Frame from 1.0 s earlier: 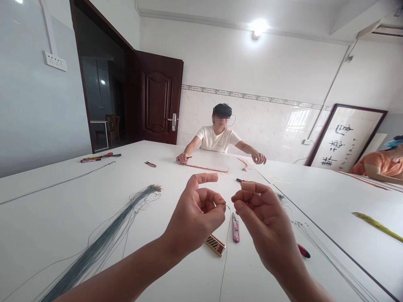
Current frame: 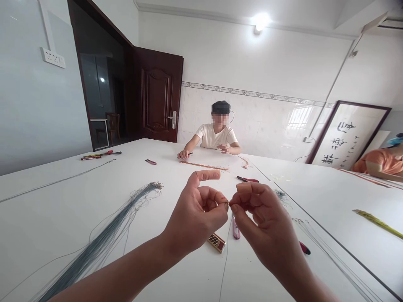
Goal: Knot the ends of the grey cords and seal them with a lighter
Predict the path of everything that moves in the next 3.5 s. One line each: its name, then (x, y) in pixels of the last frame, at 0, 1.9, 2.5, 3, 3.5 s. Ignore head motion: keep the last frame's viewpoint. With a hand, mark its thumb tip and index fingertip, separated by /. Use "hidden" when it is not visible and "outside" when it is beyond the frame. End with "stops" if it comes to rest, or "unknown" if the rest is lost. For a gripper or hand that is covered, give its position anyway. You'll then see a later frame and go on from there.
single grey cord: (227, 254) outside outside outside outside
left hand: (229, 204)/(218, 179) (320, 266)/(317, 220) (274, 265)/(278, 242) (256, 263)/(260, 245) (257, 273)/(264, 252)
right hand: (235, 208)/(237, 197) (337, 285)/(326, 272) unknown

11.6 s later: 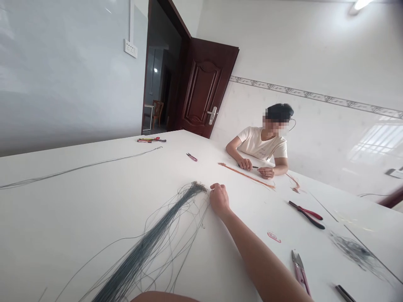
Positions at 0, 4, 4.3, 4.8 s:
single grey cord: hidden (164, 232) (164, 235) (211, 230)
right hand: (209, 189)/(211, 187) (192, 198)/(193, 196) (208, 183)/(206, 182) (300, 218)/(309, 207)

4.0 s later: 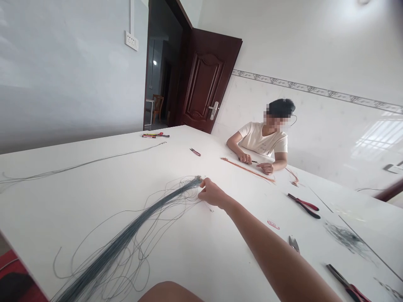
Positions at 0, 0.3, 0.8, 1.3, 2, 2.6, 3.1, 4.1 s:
single grey cord: (173, 220) (175, 221) (220, 214) (287, 242) (335, 215) (328, 216) (361, 268) (350, 262)
right hand: (199, 190)/(199, 188) (214, 176)/(212, 175) (298, 202)/(306, 194) (359, 215)/(361, 208) (345, 216)/(330, 208) (361, 205)/(355, 193) (387, 216)/(367, 206) (373, 218)/(396, 203)

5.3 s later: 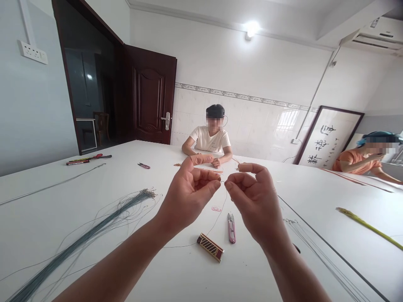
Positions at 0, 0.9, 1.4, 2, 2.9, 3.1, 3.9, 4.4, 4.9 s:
pink thread snips: (231, 228) (231, 228) (231, 228) (231, 228) (231, 228) (231, 228) (228, 222) (209, 231) (210, 226)
single grey cord: (213, 226) (210, 227) (214, 230) (211, 227) (214, 233) (207, 230) (210, 230) (210, 226) (217, 218)
left hand: (223, 182)/(213, 162) (218, 186)/(211, 168) (225, 187)/(214, 171) (219, 182)/(210, 165) (224, 187)/(215, 166) (218, 181)/(208, 159) (224, 183)/(216, 164) (221, 183)/(212, 165) (223, 184)/(215, 166)
right hand: (230, 184)/(239, 171) (227, 189)/(231, 175) (228, 190)/(233, 174) (225, 184)/(222, 182) (238, 189)/(241, 168) (235, 183)/(232, 178) (222, 221)/(224, 221) (216, 221)/(216, 220) (214, 228)/(215, 225)

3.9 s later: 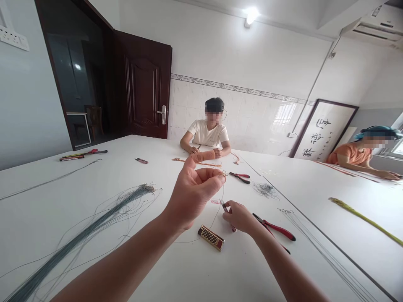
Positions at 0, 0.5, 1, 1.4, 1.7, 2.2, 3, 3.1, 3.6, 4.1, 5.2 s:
gold and black lighter: (211, 237) (211, 237) (211, 237) (211, 237) (223, 226) (255, 197) (272, 191) (274, 190) (270, 189) (273, 191) (253, 204)
pink thread snips: (227, 214) (210, 223) (212, 219) (228, 223) stops
single grey cord: (212, 222) (213, 219) (219, 211) (213, 210) (217, 205) (220, 216) (216, 235) (218, 233) (235, 195) (216, 236) (213, 231)
left hand: (225, 176)/(217, 157) (223, 176)/(212, 159) (224, 177)/(216, 160) (220, 172)/(210, 155) (222, 175)/(212, 156) (229, 177)/(220, 161) (235, 192)/(224, 171) (231, 192)/(222, 169) (232, 197)/(227, 173) (229, 191)/(217, 169) (226, 181)/(215, 162)
right hand: (221, 213)/(223, 213) (216, 213)/(215, 213) (213, 220)/(215, 217) (225, 221)/(224, 220) (216, 234)/(210, 227) (261, 174)/(235, 179) (244, 187)/(252, 177) (244, 186)/(252, 176) (241, 186)/(248, 174) (243, 185)/(247, 183) (255, 177)/(235, 204)

